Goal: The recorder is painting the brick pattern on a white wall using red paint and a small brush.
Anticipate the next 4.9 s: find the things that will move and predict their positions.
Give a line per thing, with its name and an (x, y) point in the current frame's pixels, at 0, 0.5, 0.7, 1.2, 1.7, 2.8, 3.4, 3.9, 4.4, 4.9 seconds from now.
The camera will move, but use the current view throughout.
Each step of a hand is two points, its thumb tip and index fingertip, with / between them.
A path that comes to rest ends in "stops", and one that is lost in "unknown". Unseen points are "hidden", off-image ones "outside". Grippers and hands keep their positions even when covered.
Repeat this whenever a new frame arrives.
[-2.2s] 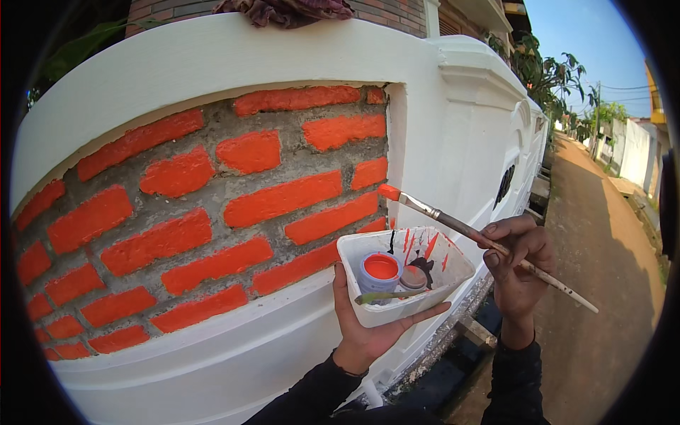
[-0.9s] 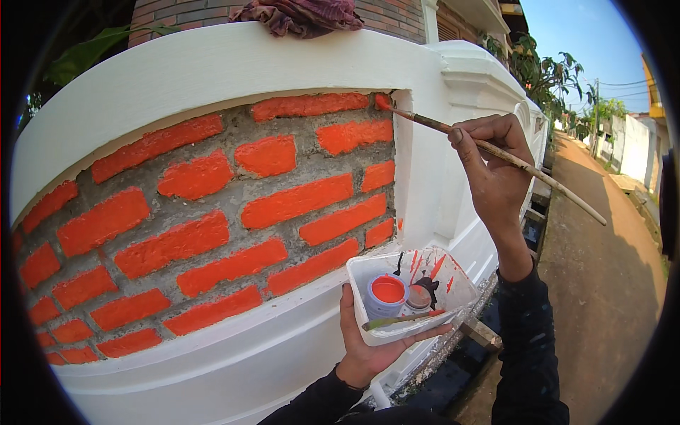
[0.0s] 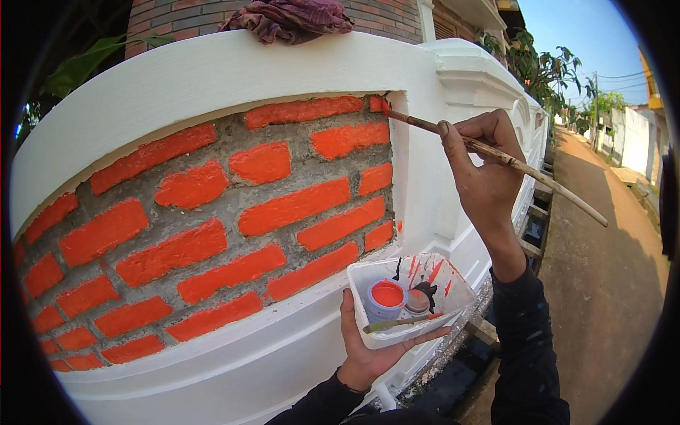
long wooden paintbrush: (499, 156) (491, 159) (492, 164) (492, 161) (499, 156) (495, 184) (504, 192) (485, 170) (482, 168) (498, 158)
right hand: (450, 126)/(465, 132) (447, 131)/(462, 139) (454, 134)/(470, 140) (448, 138)/(465, 142) (465, 133)/(481, 139) (445, 148)/(465, 150) (482, 185)/(504, 183) (452, 165)/(470, 161) (452, 161)/(470, 158) (466, 147)/(481, 149)

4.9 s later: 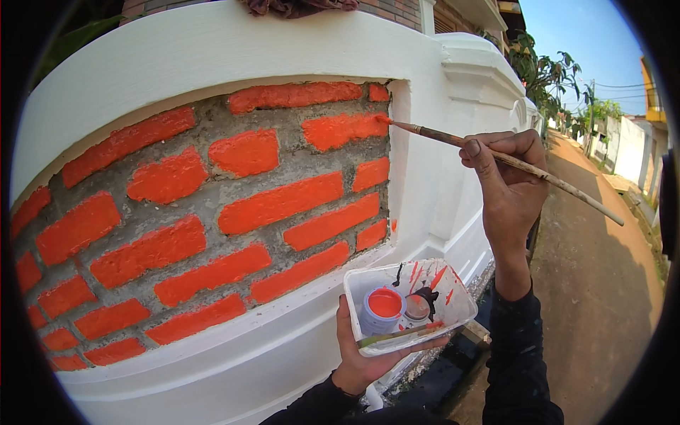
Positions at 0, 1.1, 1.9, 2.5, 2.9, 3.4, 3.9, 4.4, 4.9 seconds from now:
long wooden paintbrush: (506, 158) (481, 192) (483, 175) (498, 190) (492, 198) (485, 200) (485, 210) (582, 350) hidden
white plastic tray with paint pots: (408, 305) (410, 304) (396, 307) (398, 310) (399, 312) (399, 314) (400, 316) (459, 370) hidden
right hand: (472, 145)/(489, 147) (445, 171)/(465, 175) (456, 164)/(477, 167) (463, 166)/(481, 171) (458, 178)/(478, 182) (447, 180)/(467, 185) (453, 202)/(484, 200) (585, 354)/(589, 353) unknown

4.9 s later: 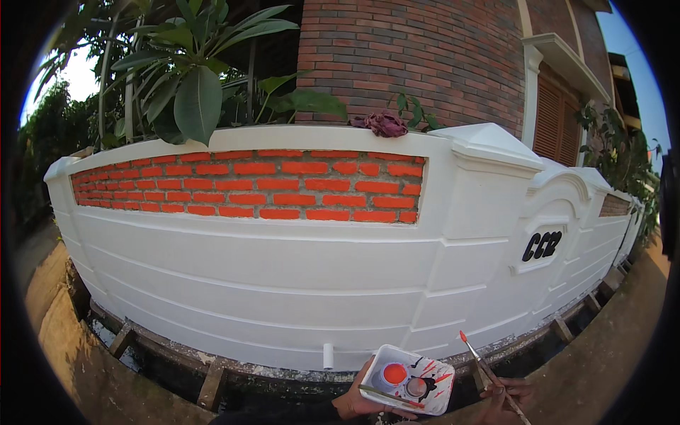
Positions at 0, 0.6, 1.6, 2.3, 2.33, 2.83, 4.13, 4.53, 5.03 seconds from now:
long wooden paintbrush: (497, 381) outside (286, 384) (223, 246) (223, 240) (207, 192) (208, 189) (202, 187) (211, 189)
white plastic tray with paint pots: (407, 382) outside (227, 383) (181, 339) (180, 335) (175, 245) (175, 245) (173, 247) (170, 250)
left hand: (375, 353)/(420, 364) (308, 415)/outside (194, 357)/(228, 362) (161, 307)/(190, 313) (160, 304)/(189, 310) (153, 237)/(183, 238) (155, 239)/(180, 237) (153, 242)/(177, 239) (152, 244)/(175, 242)
right hand: (498, 386)/(507, 391) outside (283, 389)/(293, 391) (215, 239)/(221, 240) (213, 232)/(219, 233) (205, 183)/(203, 180) (211, 180)/(206, 178) (204, 177)/(199, 175) (212, 182)/(208, 180)

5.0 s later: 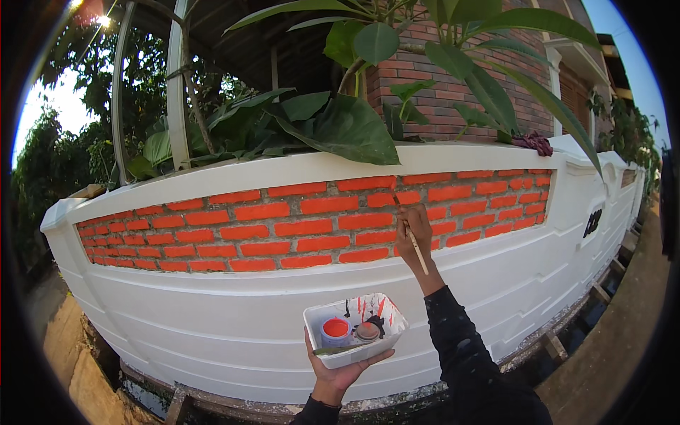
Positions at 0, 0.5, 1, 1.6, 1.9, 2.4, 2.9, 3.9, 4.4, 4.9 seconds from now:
long wooden paintbrush: (408, 227) (409, 226) (445, 216) (448, 217) (437, 219) (472, 211) (455, 220) (457, 218) (453, 217) (418, 234)
white plastic tray with paint pots: (354, 329) (356, 331) (365, 329) (376, 326) (371, 326) (378, 325) stops
left hand: (307, 331)/(355, 314) (306, 333)/(357, 317) (319, 329)/(367, 314) (334, 323)/(378, 312) (330, 323)/(374, 313) (334, 324)/(380, 312) stops
right hand: (403, 217)/(404, 216) (400, 215)/(401, 213) (434, 208)/(439, 207) (443, 204)/(446, 205) (427, 208)/(430, 208) (461, 202)/(465, 201) (447, 206)/(449, 207) (451, 205)/(453, 205) (450, 205)/(452, 205) (412, 220)/(413, 220)

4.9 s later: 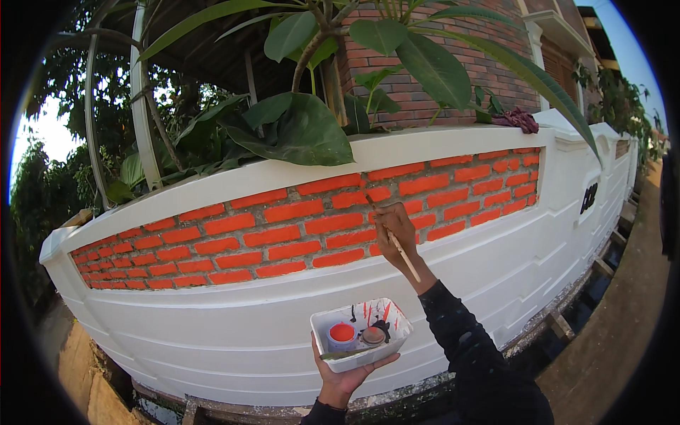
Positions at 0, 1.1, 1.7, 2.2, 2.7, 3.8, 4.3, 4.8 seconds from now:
long wooden paintbrush: (390, 233) (483, 344) (531, 318) (537, 298) (529, 282) (524, 269) (487, 298) (429, 333)
white plastic tray with paint pots: (360, 333) (381, 368) (458, 353) (479, 323) (490, 296) (479, 283) (439, 319) (389, 356)
left hand: (314, 335)/(362, 320) (336, 360)/(385, 351) (412, 360)/(459, 341) (441, 327)/(478, 310) (456, 297)/(490, 284) (444, 289)/(475, 272) (403, 329)/(434, 304) (350, 375)/(379, 344)
right hand: (382, 218)/(383, 218) (472, 341)/(493, 336) (503, 340)/(516, 330) (531, 294)/(539, 296) (536, 276)/(539, 280) (526, 267)/(529, 265) (495, 287)/(496, 296) (440, 320)/(437, 329)

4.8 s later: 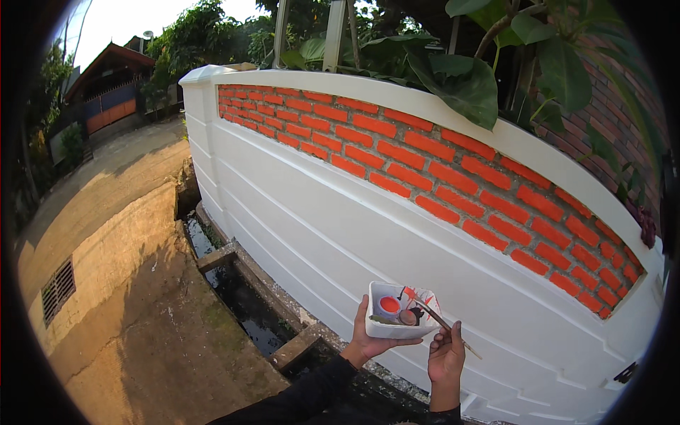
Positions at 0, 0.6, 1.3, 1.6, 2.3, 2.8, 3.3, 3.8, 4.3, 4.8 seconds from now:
long wooden paintbrush: (444, 324) (350, 281) (283, 237) (260, 215) (245, 180) (253, 169) (276, 156) (291, 167) (283, 165) (288, 169)
white plastic tray with paint pots: (403, 310) (301, 268) (253, 228) (237, 205) (231, 181) (233, 171) (231, 179) (234, 184) (243, 172) (253, 165)
left hand: (364, 295)/(406, 297) (268, 250)/(310, 256) (227, 215)/(262, 220) (218, 192)/(246, 201) (217, 170)/(240, 175) (225, 159)/(241, 168) (227, 167)/(239, 176) (230, 170)/(242, 183) (237, 159)/(252, 170) (244, 153)/(261, 163)
right hand: (461, 322)/(452, 328) (366, 284)/(357, 289) (290, 240)/(289, 240) (263, 219)/(262, 222) (247, 182)/(248, 183) (250, 173)/(252, 174) (276, 153)/(279, 158) (292, 161)/(293, 166) (285, 158)/(286, 162) (289, 161)/(290, 165)

